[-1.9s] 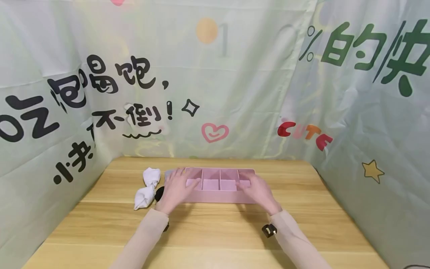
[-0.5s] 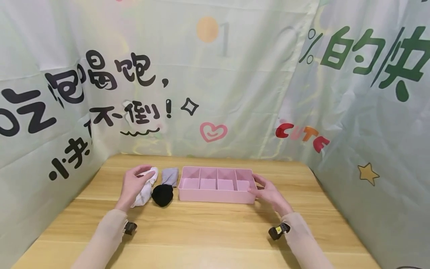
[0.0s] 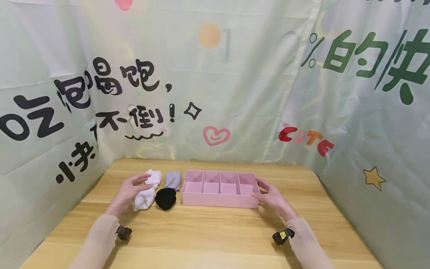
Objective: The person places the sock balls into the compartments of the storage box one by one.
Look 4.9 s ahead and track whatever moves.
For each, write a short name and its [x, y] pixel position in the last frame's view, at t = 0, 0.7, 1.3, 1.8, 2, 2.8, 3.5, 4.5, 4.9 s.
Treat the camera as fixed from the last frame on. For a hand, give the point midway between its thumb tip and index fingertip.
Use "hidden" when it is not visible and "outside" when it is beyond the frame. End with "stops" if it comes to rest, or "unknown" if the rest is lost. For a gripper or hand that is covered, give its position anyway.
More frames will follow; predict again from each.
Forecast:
white sock ball: [144, 200] [144, 200] [144, 200] [145, 201] [145, 202] [147, 189] [157, 178] [177, 174] [183, 174]
left hand: [153, 181] [152, 192] [152, 194] [152, 196] [152, 196] [152, 182] [160, 170] [180, 170] [185, 170]

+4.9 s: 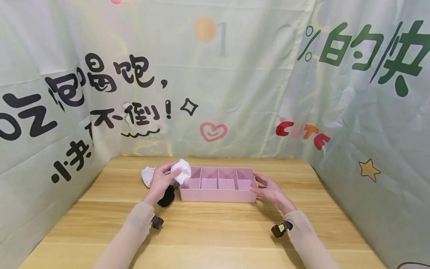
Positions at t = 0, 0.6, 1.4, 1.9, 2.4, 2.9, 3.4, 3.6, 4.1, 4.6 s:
white sock ball: [181, 171] [190, 174] [191, 183] stops
left hand: [183, 167] [192, 168] [194, 170] [190, 169] [182, 172] [172, 177] [168, 181] [168, 185] [169, 191] [171, 192]

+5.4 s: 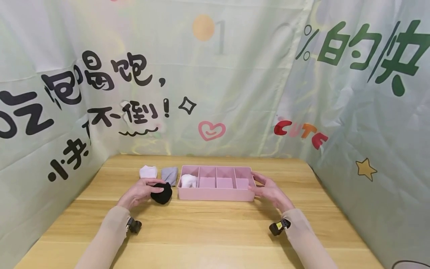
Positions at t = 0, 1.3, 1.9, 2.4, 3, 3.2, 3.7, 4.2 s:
black sock ball: [161, 193] [175, 172] [185, 171] [192, 172] [197, 172] [199, 173] [202, 173] [205, 173]
left hand: [167, 187] [178, 165] [187, 165] [194, 166] [199, 166] [202, 167] [205, 167] [208, 168]

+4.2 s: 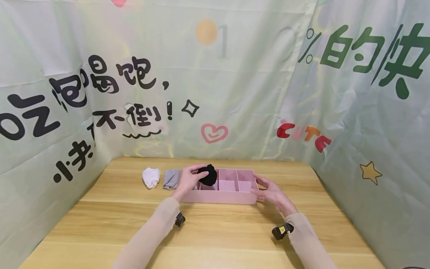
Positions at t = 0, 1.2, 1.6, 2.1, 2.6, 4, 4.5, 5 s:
left hand: [211, 170] [210, 170] [209, 170] [201, 169] [190, 170] [155, 167] [149, 168] [154, 171]

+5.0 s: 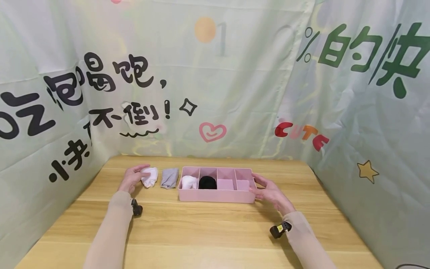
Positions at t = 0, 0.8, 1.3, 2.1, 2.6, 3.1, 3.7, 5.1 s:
white sock ball: [149, 177] [151, 179] [153, 176] [163, 171] [173, 170] [182, 170] [198, 171] [221, 175]
left hand: [152, 170] [155, 174] [156, 170] [167, 166] [178, 167] [187, 166] [203, 168] [227, 174]

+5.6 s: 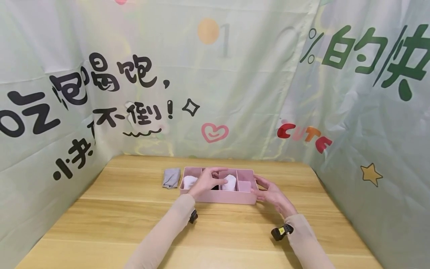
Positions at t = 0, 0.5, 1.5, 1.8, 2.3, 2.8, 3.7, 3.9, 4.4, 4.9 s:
gray sock ball: [171, 178] [171, 178] [171, 178] [171, 178] [171, 178] [171, 178] [171, 178] [171, 179] [170, 174] [172, 166]
left hand: [231, 176] [223, 174] [195, 169] [186, 166] [174, 163] [172, 170] [177, 174] [177, 173] [175, 168] [177, 162]

